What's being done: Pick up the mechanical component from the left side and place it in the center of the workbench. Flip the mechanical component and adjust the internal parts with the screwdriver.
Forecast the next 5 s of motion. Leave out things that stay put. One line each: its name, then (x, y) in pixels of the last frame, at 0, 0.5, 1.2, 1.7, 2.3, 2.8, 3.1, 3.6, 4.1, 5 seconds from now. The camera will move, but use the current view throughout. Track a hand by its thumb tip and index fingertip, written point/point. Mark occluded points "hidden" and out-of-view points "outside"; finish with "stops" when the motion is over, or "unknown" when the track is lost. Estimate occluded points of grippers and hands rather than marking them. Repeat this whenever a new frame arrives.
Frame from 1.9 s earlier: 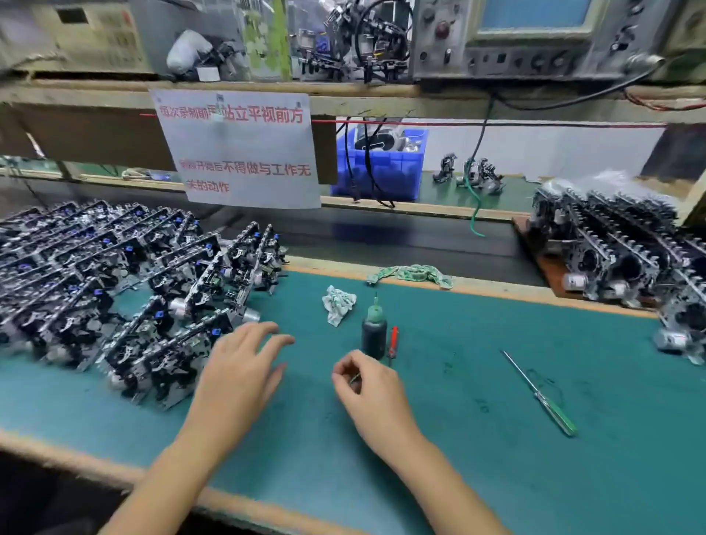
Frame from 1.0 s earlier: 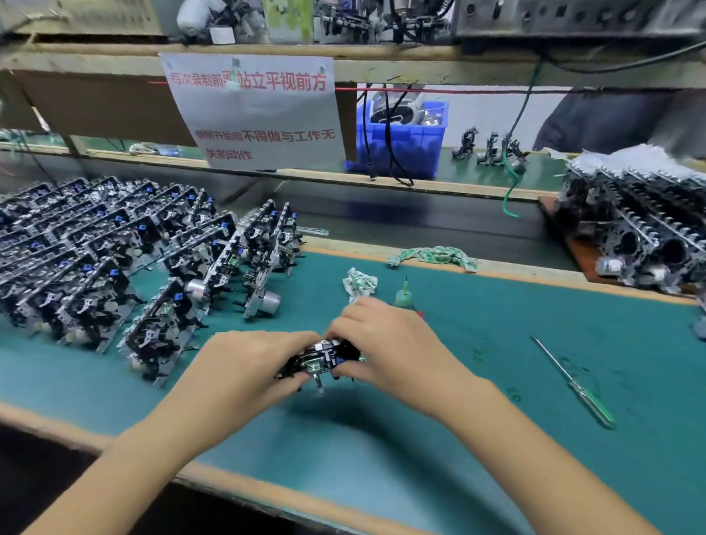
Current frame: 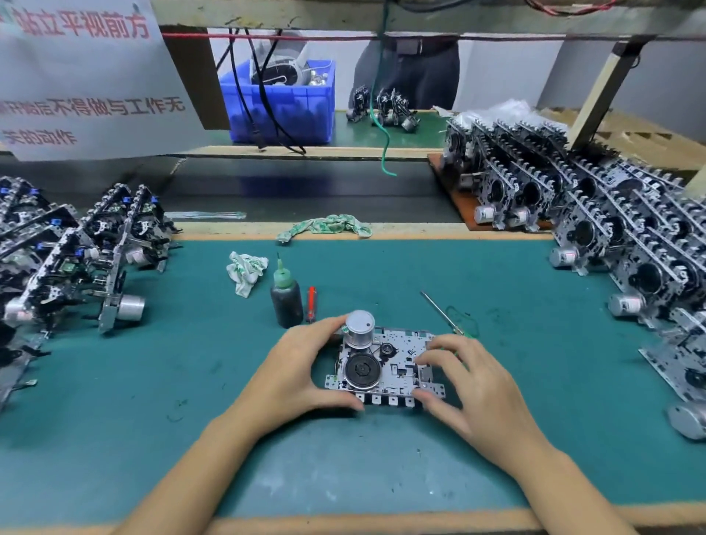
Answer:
metal cassette mechanism with motor: (386, 364) (383, 366) (385, 370) (382, 374) (387, 375) (384, 373) (381, 344) (350, 351) (356, 355) (357, 355)
green-handled screwdriver: (452, 324) (452, 324) (452, 324) (452, 324) (452, 324) (452, 324) (452, 324) (452, 324) (436, 316) (433, 398)
left hand: (369, 408)/(361, 315) (375, 405)/(365, 316) (378, 429)/(362, 323) (378, 420)/(363, 323) (377, 421)/(366, 323) (376, 420)/(366, 323) (319, 302)/(349, 298) (327, 293)/(401, 315) (320, 297)/(390, 329) (331, 304)/(388, 332)
right hand: (414, 384)/(421, 363) (423, 372)/(419, 345) (389, 432)/(390, 316) (395, 422)/(389, 338) (420, 438)/(396, 320) (393, 422)/(390, 333) (390, 386)/(379, 350) (374, 368)/(368, 375) (420, 313)/(426, 315) (385, 359)/(419, 404)

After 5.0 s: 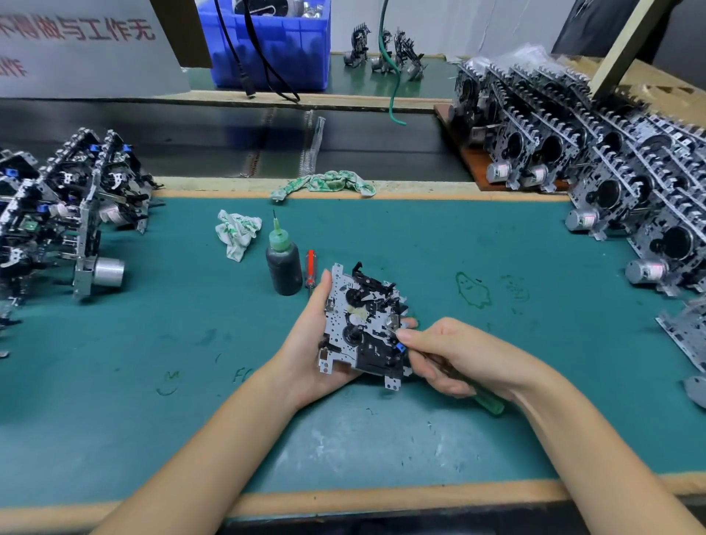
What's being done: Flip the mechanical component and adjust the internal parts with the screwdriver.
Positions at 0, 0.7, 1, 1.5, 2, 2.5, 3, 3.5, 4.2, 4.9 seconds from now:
metal cassette mechanism with motor: (364, 325) (365, 327) (365, 319) (363, 339) (393, 342) (390, 336) (394, 337) (401, 335) (405, 344) (394, 341)
green-handled screwdriver: (452, 373) (457, 374) (472, 366) (455, 323) (478, 315) stops
red-handled screwdriver: (311, 282) (311, 282) (311, 282) (311, 282) (323, 270) (317, 290) stops
left hand: (335, 270)/(396, 300) (332, 273)/(397, 301) (301, 257)/(394, 293) (319, 258)/(415, 314) (347, 263)/(344, 299) (394, 395)/(336, 387) (385, 389)/(327, 385) (375, 376)/(324, 380) (403, 417)/(328, 394) (391, 399)/(322, 391)
right hand: (394, 329)/(434, 378) (393, 326)/(451, 381) (433, 307)/(439, 345) (427, 322)/(420, 302) (429, 379)/(462, 360) (420, 368)/(458, 362) (417, 383)/(463, 371) (419, 390)/(466, 379) (417, 384)/(467, 377) (417, 380)/(457, 378)

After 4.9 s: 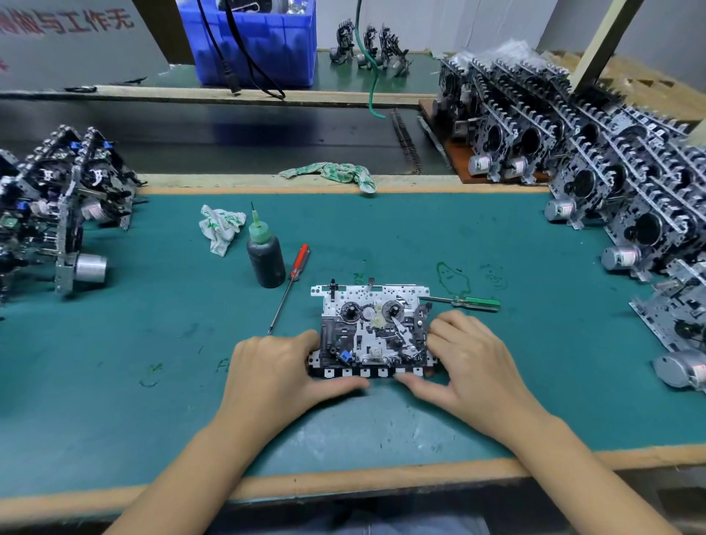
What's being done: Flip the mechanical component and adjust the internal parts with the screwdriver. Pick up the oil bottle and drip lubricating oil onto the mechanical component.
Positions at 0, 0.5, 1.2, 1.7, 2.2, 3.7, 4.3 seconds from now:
metal cassette mechanism with motor: (373, 329) (355, 311) (346, 320) (365, 314) (369, 314) (368, 314) (361, 316)
dark oil bottle with green nozzle: (265, 257) (265, 257) (273, 222) (476, 294) (473, 326) (480, 323) (374, 202)
left hand: (369, 383)/(303, 378) (367, 360)/(310, 356) (365, 361)/(303, 360) (382, 346)/(328, 268) (373, 344)/(356, 264) (371, 343)/(354, 270) (213, 215)/(187, 210)
right hand: (396, 366)/(436, 363) (391, 301)/(404, 284) (261, 242)/(264, 217) (457, 290)/(478, 279) (460, 307)/(469, 320) (475, 302)/(479, 303) (364, 184)/(362, 199)

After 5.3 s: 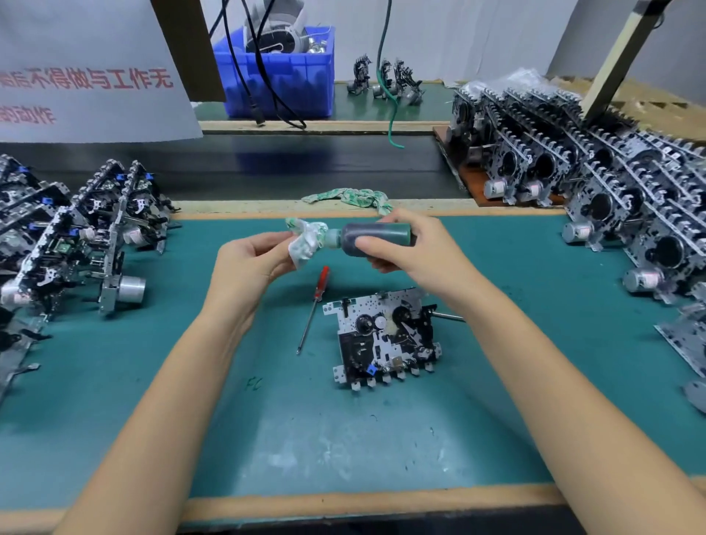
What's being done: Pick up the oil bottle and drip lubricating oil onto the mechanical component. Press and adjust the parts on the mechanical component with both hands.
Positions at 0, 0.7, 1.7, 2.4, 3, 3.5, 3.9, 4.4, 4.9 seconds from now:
metal cassette mechanism with motor: (384, 336) (384, 336) (383, 328) (397, 360) (406, 363) stops
dark oil bottle with green nozzle: (373, 238) (474, 250) (453, 265) stops
crumpled white tissue with green stains: (306, 239) (284, 258) stops
left hand: (304, 241)/(301, 237) (276, 268)/(281, 258) (386, 374)/(331, 379) (367, 327)/(326, 357) (424, 342)/(424, 339) stops
right hand: (357, 241)/(367, 236) (455, 259)/(474, 235) (412, 366)/(439, 344) (433, 337)/(459, 345) (410, 376)/(415, 342) (409, 375)/(416, 345) (422, 366)/(427, 317) (449, 351)/(445, 331) (413, 374)/(414, 341)

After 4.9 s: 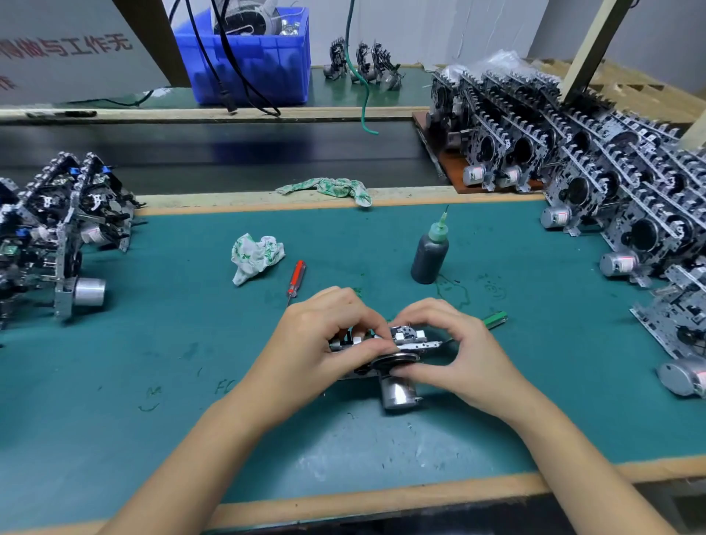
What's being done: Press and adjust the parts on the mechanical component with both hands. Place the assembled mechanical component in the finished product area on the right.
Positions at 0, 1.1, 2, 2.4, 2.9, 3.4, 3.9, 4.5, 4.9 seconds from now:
metal cassette mechanism with motor: (381, 357) (379, 356) (454, 315) (567, 256) (554, 202) (539, 197) stops
metal cassette mechanism with motor: (69, 264) (69, 264) (69, 264) (69, 264) (69, 264) (69, 264) (69, 264) (71, 254) (163, 286)
left hand: (395, 338)/(393, 340) (395, 340)/(394, 341) (438, 266)/(425, 266) (552, 203)/(561, 192) (519, 191)/(549, 147) (535, 154)/(554, 137) (199, 283)/(205, 266) (65, 245)/(43, 244) (161, 228)/(158, 242)
right hand: (387, 370)/(388, 336) (408, 380)/(417, 358) (465, 291)/(516, 309) (565, 227)/(613, 253) (557, 165)/(571, 185) (554, 141)/(560, 154) (210, 268)/(213, 266) (58, 202)/(40, 200) (174, 254)/(185, 249)

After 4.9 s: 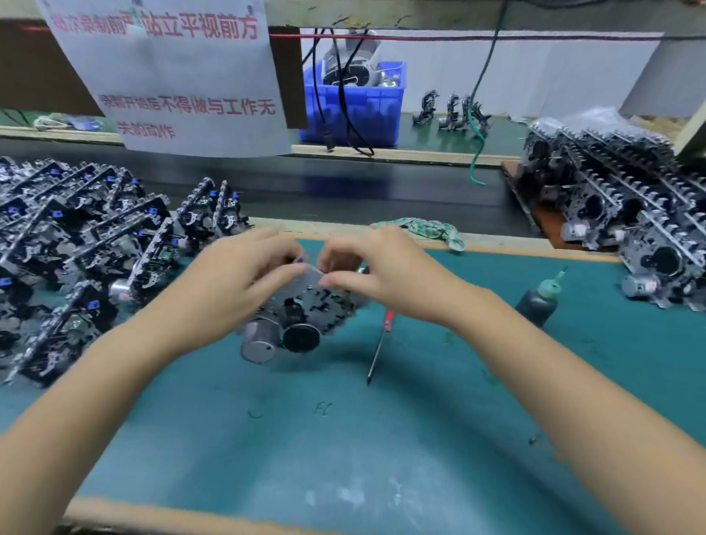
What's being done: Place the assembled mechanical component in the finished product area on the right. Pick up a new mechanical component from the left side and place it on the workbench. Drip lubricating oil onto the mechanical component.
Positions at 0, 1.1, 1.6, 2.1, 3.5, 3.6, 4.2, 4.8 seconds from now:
metal cassette mechanism with motor: (300, 309) (501, 393) (504, 393) (505, 394) (495, 371) stops
dark oil bottle with green nozzle: (537, 306) (537, 306) (537, 306) (536, 311) (544, 357) (545, 357) (550, 359) (630, 358)
left hand: (315, 260)/(303, 270) (480, 450)/(478, 328) (472, 445)/(476, 338) (473, 440)/(478, 343) (487, 417)/(480, 328) (486, 417)/(481, 327) (485, 418)/(480, 326) (460, 413)/(470, 330)
right hand: (315, 282)/(322, 279) (531, 360)/(536, 390) (551, 353)/(548, 366) (512, 320)/(540, 304) (539, 335)/(534, 350) (538, 336)/(536, 350) (542, 339)/(547, 355) (636, 335)/(622, 333)

